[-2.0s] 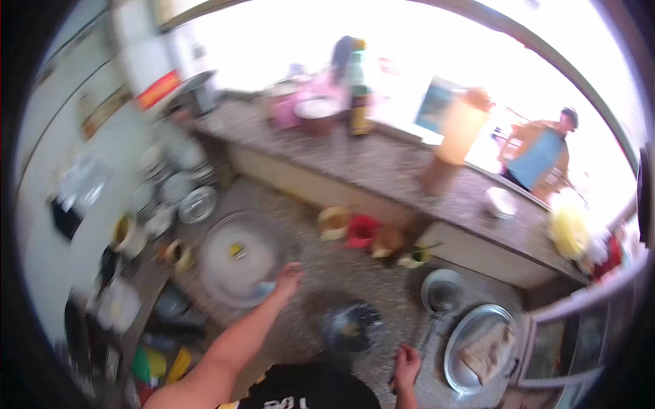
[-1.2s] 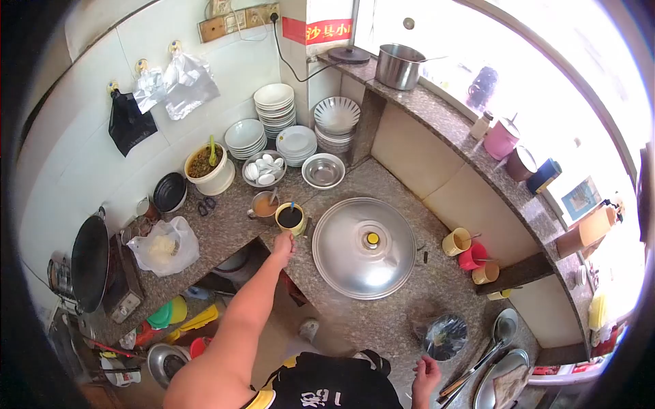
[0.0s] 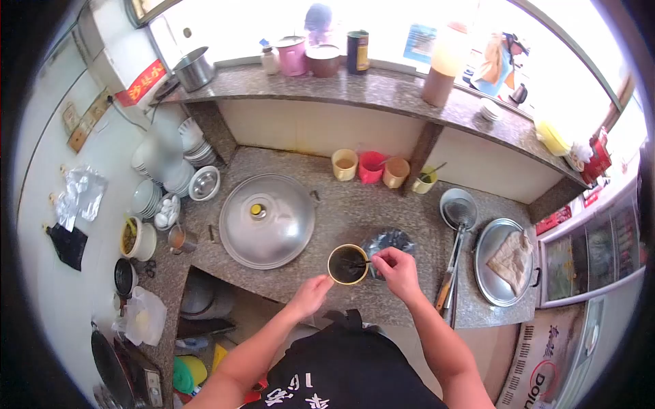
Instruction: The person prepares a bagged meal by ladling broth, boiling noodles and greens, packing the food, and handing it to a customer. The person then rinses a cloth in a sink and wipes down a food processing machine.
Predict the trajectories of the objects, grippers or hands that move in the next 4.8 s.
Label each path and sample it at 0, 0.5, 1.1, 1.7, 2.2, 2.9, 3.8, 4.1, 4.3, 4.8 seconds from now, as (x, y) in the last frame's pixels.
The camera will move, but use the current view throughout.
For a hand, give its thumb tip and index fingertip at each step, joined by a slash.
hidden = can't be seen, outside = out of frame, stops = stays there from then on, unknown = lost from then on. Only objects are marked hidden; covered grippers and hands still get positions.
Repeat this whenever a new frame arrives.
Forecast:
yellow mug of dark sauce: (348, 264) (396, 258) (350, 255) (273, 271) (190, 254) (196, 238) stops
small sauce spoon: (361, 264) (406, 264) (412, 254) (275, 271) (193, 248) hidden hidden hidden hidden hidden
domed metal lid with yellow knob: (266, 221) (266, 221) (266, 221) (266, 221) (266, 221) (266, 221) (266, 221) (265, 219) (265, 218) (240, 200)
long black ladle: (457, 235) (457, 235) (457, 235) (457, 235) (457, 235) (457, 235) (461, 237) (467, 250) (459, 264) (310, 237)
left hand: (331, 278)/(333, 287) (372, 273)/(370, 279) (336, 271)/(338, 277) (268, 288)/(276, 293) (191, 266)/(193, 273) (213, 272)/(210, 267) (277, 263)/(271, 248) (264, 221)/(260, 203) (260, 213)/(260, 206) (208, 196)/(208, 191)
right hand: (374, 260)/(375, 259) (421, 262)/(418, 267) (426, 259)/(423, 262) (289, 271)/(290, 265) (359, 330)/(363, 329) (436, 329)/(441, 326) (454, 301)/(466, 288) (446, 320)/(459, 309) (407, 336)/(420, 326) (309, 312)/(319, 295)

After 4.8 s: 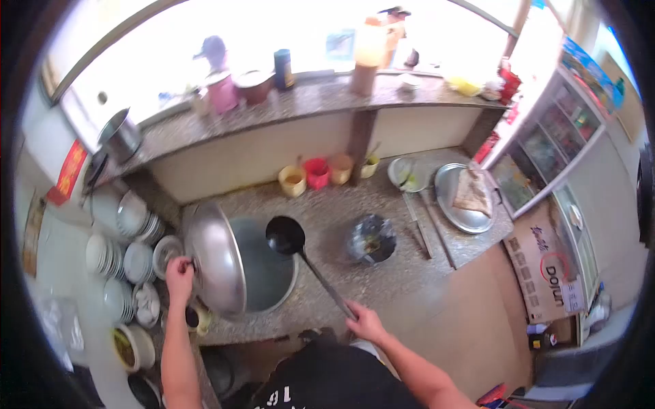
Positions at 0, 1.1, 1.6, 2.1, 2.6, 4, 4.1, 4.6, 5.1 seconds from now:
domed metal lid with yellow knob: (215, 260) (195, 267) (210, 264) (237, 261) (249, 264) stops
long black ladle: (304, 258) (250, 271) (268, 268) (320, 254) (396, 250) (411, 190) (419, 187) (421, 193) (423, 196)
left hand: (190, 267)/(188, 262) (169, 273)/(166, 265) (182, 271)/(180, 265) (217, 259)/(214, 253) (245, 255)/(242, 250) (286, 311)/(270, 295) (313, 314)/(287, 305) (359, 299)/(338, 287) (462, 225)/(460, 206)
right hand: (349, 319)/(347, 300) (281, 303)/(280, 290) (308, 309)/(304, 294) (373, 305)/(366, 288) (427, 309)/(427, 290) (436, 245)/(442, 226) (447, 243)/(452, 225) (442, 243)/(450, 225) (466, 249)/(469, 239)

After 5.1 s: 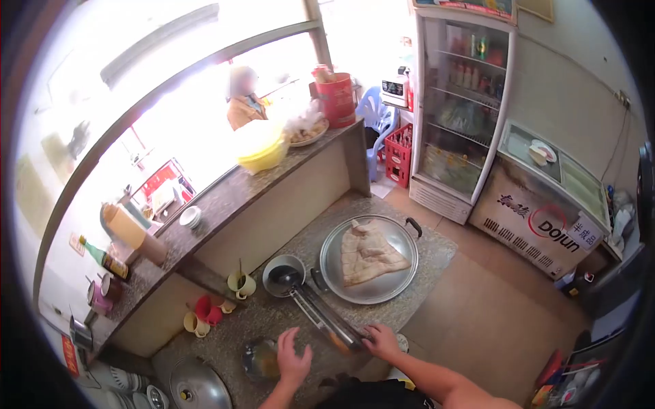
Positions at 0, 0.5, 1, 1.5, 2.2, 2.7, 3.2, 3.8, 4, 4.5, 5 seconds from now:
flat metal pot lid: (368, 260) (372, 256) (282, 321) (200, 394) stops
beige cloth: (369, 254) (374, 247) (276, 321) (191, 395) stops
pair of long dark chopsticks: (338, 314) (338, 314) (338, 314) (358, 331) (339, 315) (372, 299) (391, 235) (393, 227) (400, 237) (406, 263) (406, 235)
wire strainer with orange handle: (312, 316) (312, 316) (312, 316) (312, 316) (312, 316) (312, 316) (302, 315) (327, 295) (354, 267) (358, 280) (343, 279)
left hand: (309, 349)/(297, 330) (380, 243)/(380, 233) (276, 326)/(272, 312) (187, 400)/(179, 392) (186, 399)/(178, 390) (321, 356)/(314, 348) (329, 342)/(319, 336) (355, 314)/(346, 309) (356, 273)/(350, 265) (361, 291)/(358, 280) (342, 286)/(336, 284)
right hand: (364, 343)/(365, 329) (464, 325)/(465, 321) (404, 321)/(404, 317) (382, 352)/(379, 346) (311, 314)/(322, 319) (354, 290)/(360, 293) (382, 218)/(383, 220) (389, 205)/(389, 207) (394, 220)/(395, 220) (409, 247)/(413, 248) (407, 221)/(410, 222)

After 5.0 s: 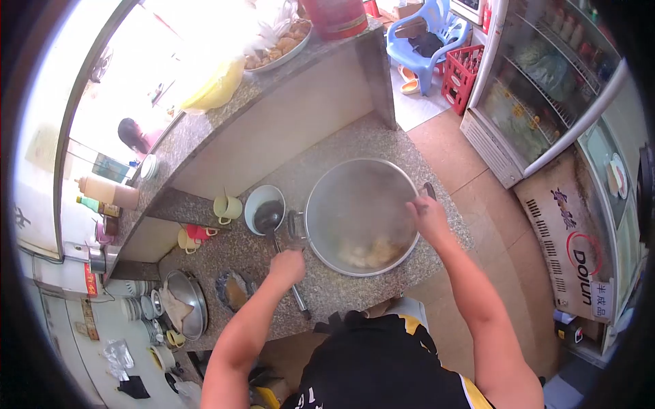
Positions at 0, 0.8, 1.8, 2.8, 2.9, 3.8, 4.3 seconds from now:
pair of long dark chopsticks: (413, 208) (416, 212) (433, 235) (405, 284) (428, 282) (398, 254) (389, 267)
wire strainer with orange handle: (312, 240) (343, 267) (351, 263) (313, 272) (318, 270) (319, 266) (327, 274)
left hand: (297, 259)/(296, 251) (324, 279)/(327, 287) (333, 296)/(343, 292) (303, 311)/(312, 305) (314, 305)/(323, 300) (316, 301)/(323, 295) (319, 309)/(328, 303)
right hand: (409, 204)/(414, 206) (416, 206)/(416, 210) (451, 226)/(442, 234) (424, 285)/(415, 283) (460, 288)/(449, 283) (415, 252)/(407, 252) (396, 265)/(386, 266)

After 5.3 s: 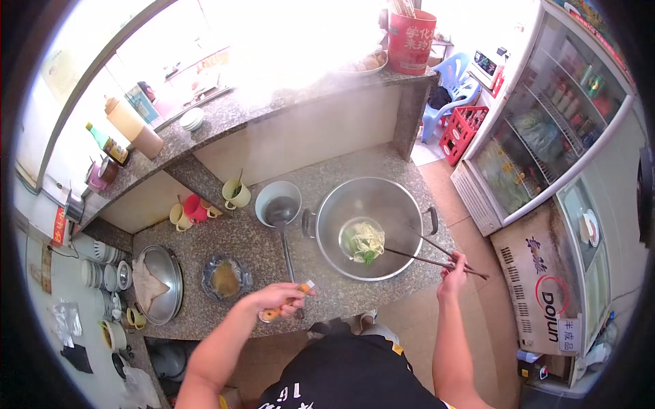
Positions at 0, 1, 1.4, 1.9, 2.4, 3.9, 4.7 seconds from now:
pair of long dark chopsticks: (435, 258) (419, 221) (412, 220) (386, 207) (402, 229) (228, 289) (441, 250)
wire strainer with orange handle: (338, 262) (340, 248) (344, 255) (352, 259) (339, 257) (200, 316) (357, 214)
left hand: (303, 293)/(314, 292) (327, 282)/(334, 280) (330, 290)/(336, 288) (338, 289)/(345, 287) (324, 290)/(334, 287) (220, 360)/(211, 351) (336, 259)/(333, 241)
right hand: (464, 255)/(454, 254) (445, 213)/(436, 217) (424, 208)/(416, 217) (378, 198)/(384, 206) (414, 220)/(410, 225) (226, 284)/(229, 283) (443, 244)/(438, 244)

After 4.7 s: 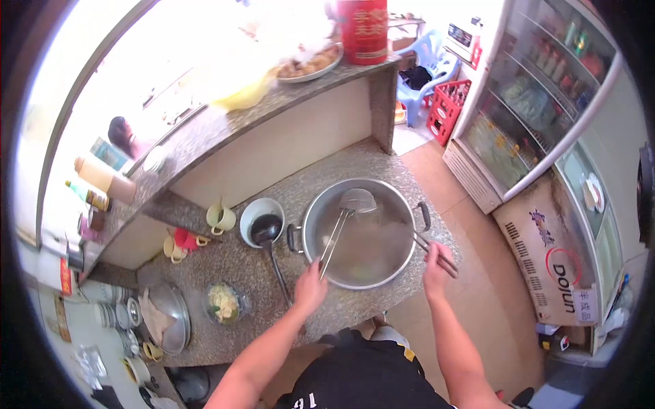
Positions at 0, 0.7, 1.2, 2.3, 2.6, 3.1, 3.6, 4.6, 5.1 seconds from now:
pair of long dark chopsticks: (434, 254) (409, 256) (433, 227) (436, 233) (406, 233) (411, 262) (452, 257) (437, 265) (420, 255)
wire strainer with orange handle: (339, 227) (336, 270) (340, 248) (328, 253) (330, 232) (352, 269) (354, 272) (320, 269) (350, 275)
left hand: (323, 277)/(318, 259) (327, 288)/(329, 280) (307, 276)/(314, 277) (307, 279)/(315, 280) (320, 257)/(317, 252) (351, 292)/(347, 291) (337, 294)/(346, 294) (299, 311)/(308, 304) (329, 312)/(339, 307)
right hand: (435, 247)/(430, 247) (405, 249)/(403, 255) (439, 222)/(434, 224) (443, 226)/(433, 228) (400, 226)/(398, 225) (401, 256)/(401, 259) (456, 247)/(447, 249) (435, 252)/(428, 252) (430, 247)/(423, 250)

